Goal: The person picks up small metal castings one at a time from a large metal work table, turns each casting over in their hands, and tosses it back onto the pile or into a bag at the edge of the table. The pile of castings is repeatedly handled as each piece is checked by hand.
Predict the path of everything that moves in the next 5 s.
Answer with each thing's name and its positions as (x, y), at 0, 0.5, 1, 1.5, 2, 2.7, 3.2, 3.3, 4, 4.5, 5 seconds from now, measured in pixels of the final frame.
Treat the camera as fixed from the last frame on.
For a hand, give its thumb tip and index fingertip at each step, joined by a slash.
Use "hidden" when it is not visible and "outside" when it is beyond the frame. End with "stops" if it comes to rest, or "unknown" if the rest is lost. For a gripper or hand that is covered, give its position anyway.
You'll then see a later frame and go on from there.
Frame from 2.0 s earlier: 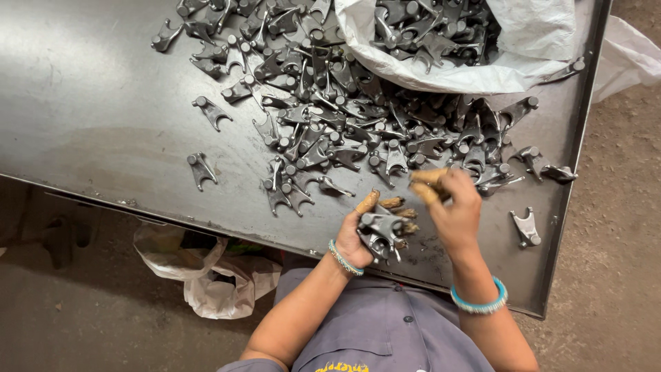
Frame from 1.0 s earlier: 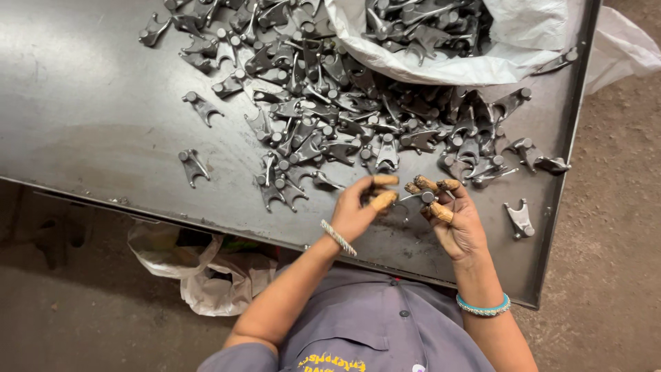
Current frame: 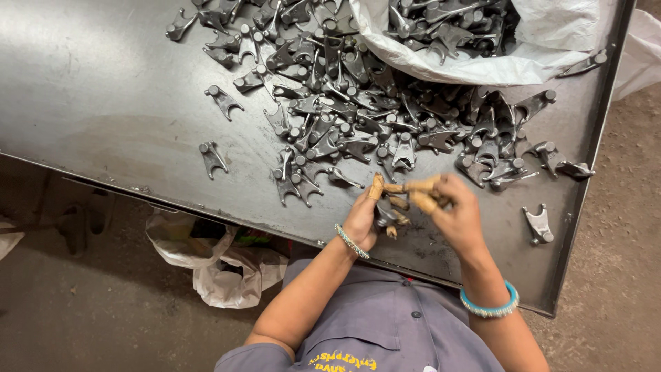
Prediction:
grey forked casting: (404, 151) (403, 177) (424, 209) (441, 214) (434, 210) (379, 210) hidden hidden hidden hidden hidden
grey forked casting: hidden hidden hidden (385, 169) (385, 169) (385, 169) (409, 195) (419, 202) (454, 215) (366, 217) (365, 222)
grey forked casting: hidden hidden hidden hidden hidden (397, 177) (397, 177) (397, 177) (397, 177) (417, 201) (432, 204)
left hand: (380, 184)/(396, 186) (402, 189)/(378, 151) (395, 200)/(378, 155) (400, 211)/(387, 170) (400, 201)/(399, 187) (386, 193)/(397, 187) (389, 206)/(387, 178) (393, 211)/(394, 184) (403, 209)/(404, 187) (361, 199)/(383, 194) (365, 196)/(390, 199)
right hand: (416, 202)/(415, 186) (417, 185)/(411, 167) (419, 227)/(437, 208) (468, 213)/(451, 216) (443, 216)/(446, 211) (413, 194)/(418, 183) (409, 213)/(422, 203) (414, 218)/(431, 211) (468, 222)/(463, 210) (418, 208)/(427, 192) (444, 208)/(448, 189)

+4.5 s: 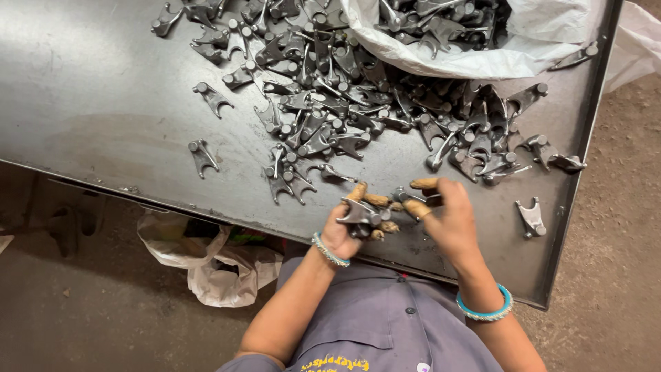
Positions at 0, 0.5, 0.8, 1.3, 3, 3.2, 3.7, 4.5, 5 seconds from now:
grey forked casting: (359, 214) (359, 219) (375, 226) (367, 224) hidden hidden hidden hidden hidden
grey forked casting: (410, 196) (426, 200) (413, 210) (389, 211) hidden hidden hidden hidden hidden
grey forked casting: (441, 151) (441, 151) (441, 151) (437, 165) hidden hidden hidden hidden hidden
grey forked casting: hidden hidden hidden hidden (481, 199) (465, 199) (360, 202) hidden hidden
left hand: (354, 196)/(377, 190) (358, 192)/(383, 195) (375, 195)/(402, 198) (366, 187)/(401, 192) outside (447, 98)/(440, 72) (348, 203)/(346, 202) (128, 227)/(113, 235) (244, 182)/(217, 119)
right hand: (411, 203)/(420, 187) (438, 203)/(441, 184) (430, 205)/(422, 194) (418, 176)/(432, 160) (511, 205)/(488, 203) (496, 203)/(473, 198) (410, 200)/(413, 187) (464, 172)/(461, 164) (444, 188)/(445, 173)

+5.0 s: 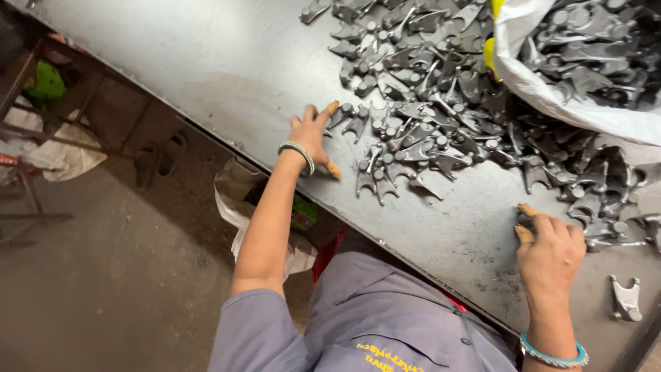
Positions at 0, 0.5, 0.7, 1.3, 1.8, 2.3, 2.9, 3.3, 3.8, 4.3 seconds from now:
grey forked casting: (527, 220) (516, 238) (518, 248) (523, 261) (455, 238) (447, 237) (463, 250) (451, 250) (451, 248) (459, 257)
grey forked casting: (424, 186) (424, 186) (485, 232) (507, 237) (509, 238) (522, 236) (526, 249) (459, 249) hidden hidden
grey forked casting: hidden hidden hidden (489, 231) (489, 231) (489, 231) (489, 231) (492, 231) (530, 254) (544, 257)
left hand: (330, 168)/(327, 105) (414, 216)/(396, 159) (455, 227)/(438, 172) (471, 240)/(470, 217) (451, 215)/(467, 227) (448, 212)/(461, 221) (468, 229)/(478, 236) (462, 224)/(472, 235) (464, 230)/(469, 211) (472, 241)/(477, 227)
right hand: (528, 235)/(535, 220) (502, 245)/(525, 232) (506, 256)/(531, 243) (548, 268)/(540, 246) (519, 241)/(528, 228) (511, 243)/(535, 232) (547, 251)/(538, 236) (498, 251)/(512, 236) (536, 262)/(561, 244) (565, 260)/(569, 242)

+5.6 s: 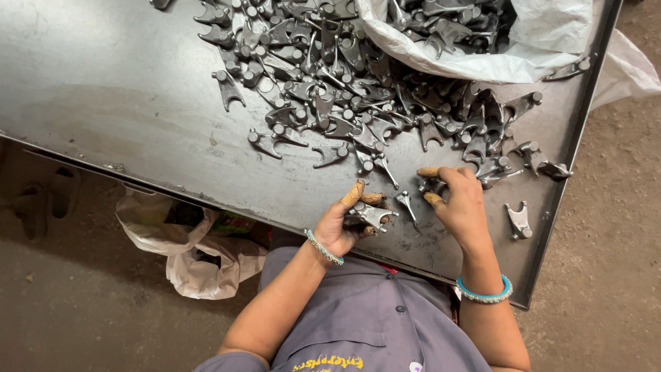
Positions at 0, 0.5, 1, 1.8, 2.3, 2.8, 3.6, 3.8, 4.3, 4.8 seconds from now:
grey forked casting: (372, 216) (380, 221) (391, 233) (376, 218) (379, 219) (379, 220) (387, 231) (401, 205) hidden hidden
grey forked casting: (431, 186) (431, 194) (426, 208) (359, 211) (361, 212) (362, 213) hidden hidden hidden hidden
grey forked casting: (407, 206) (407, 206) (407, 206) (405, 198) (418, 193) (430, 199) (388, 201) (393, 185) hidden hidden
left hand: (356, 186)/(378, 198) (372, 192)/(392, 196) (385, 200)/(405, 210) (356, 186)/(380, 186) (357, 191)/(379, 191) (359, 189)/(384, 190) (379, 202)/(392, 201) (392, 171)/(407, 168) outside (285, 167)/(264, 103)
right hand: (425, 197)/(422, 171) (447, 207)/(460, 185) (440, 203)/(437, 193) (408, 210)/(418, 199) (414, 201)/(431, 184) (435, 201)/(442, 186) (400, 208)/(406, 196) (426, 195)/(435, 175) (428, 192)/(434, 174) (376, 169)/(388, 148)

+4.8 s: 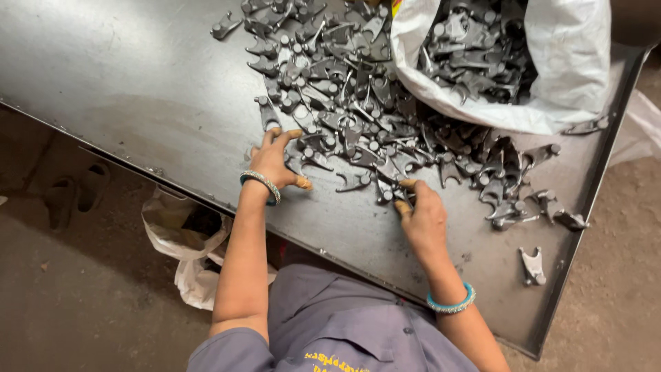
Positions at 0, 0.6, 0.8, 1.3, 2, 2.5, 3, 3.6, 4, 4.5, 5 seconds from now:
grey forked casting: (406, 195) (430, 230) (432, 228) (445, 241) (407, 246) (402, 243) (282, 200) hidden hidden hidden hidden
small cluster of grey forked castings: (302, 161) (363, 202) (369, 206) (407, 220) hidden hidden hidden hidden hidden hidden hidden
grey forked casting: hidden hidden hidden hidden (438, 239) (431, 241) (400, 223) (404, 227) (424, 235) (426, 248) (427, 252)
left hand: (308, 190)/(296, 131) (369, 221)/(349, 184) (375, 227)/(355, 191) (405, 248)/(393, 216) (406, 242)/(410, 237) (405, 245)/(408, 235) (274, 206)/(268, 203) (156, 204)/(136, 204) (372, 233)/(366, 208) (403, 244)/(403, 235) (405, 246)/(403, 238)
right hand: (394, 203)/(408, 183) (425, 240)/(444, 221) (418, 235)/(432, 221) (465, 237)/(464, 221) (451, 244)/(443, 237) (440, 251)/(441, 243) (420, 249)/(404, 226) (422, 237)/(408, 216) (430, 249)/(441, 223) (434, 256)/(440, 230) (436, 257)/(439, 232)

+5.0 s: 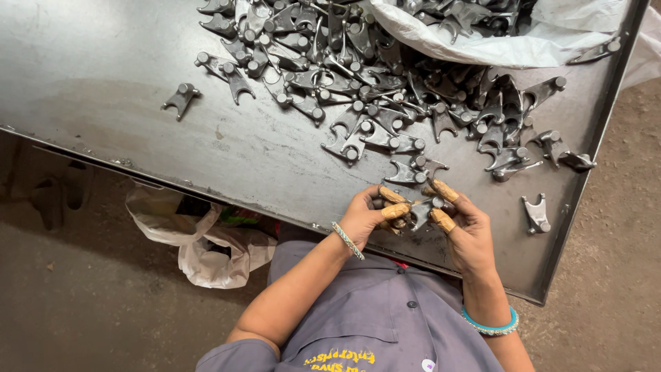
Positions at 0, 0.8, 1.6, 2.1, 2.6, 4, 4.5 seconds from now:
grey forked casting: (424, 211) (376, 208) (383, 202) (385, 218) (371, 212) hidden hidden
grey forked casting: (407, 174) (407, 174) (439, 198) (426, 199) (383, 200) hidden hidden
grey forked casting: (429, 165) (429, 165) (429, 165) (429, 165) (424, 164) (379, 217) (379, 225)
grey forked casting: (408, 145) (408, 145) (408, 145) (408, 145) (408, 145) (408, 152) (438, 179)
left hand: (401, 207)/(399, 199) (365, 173)/(396, 189) (402, 210)/(394, 189) (391, 189)/(404, 189) (365, 182)/(389, 188) (364, 184)/(390, 192) (375, 185)/(403, 199)
right hand: (435, 215)/(437, 188) (419, 201)/(419, 180) (462, 201)/(454, 199) (449, 200)/(439, 200) (417, 173)/(429, 154) (408, 164)/(425, 136) (426, 192)/(462, 172)

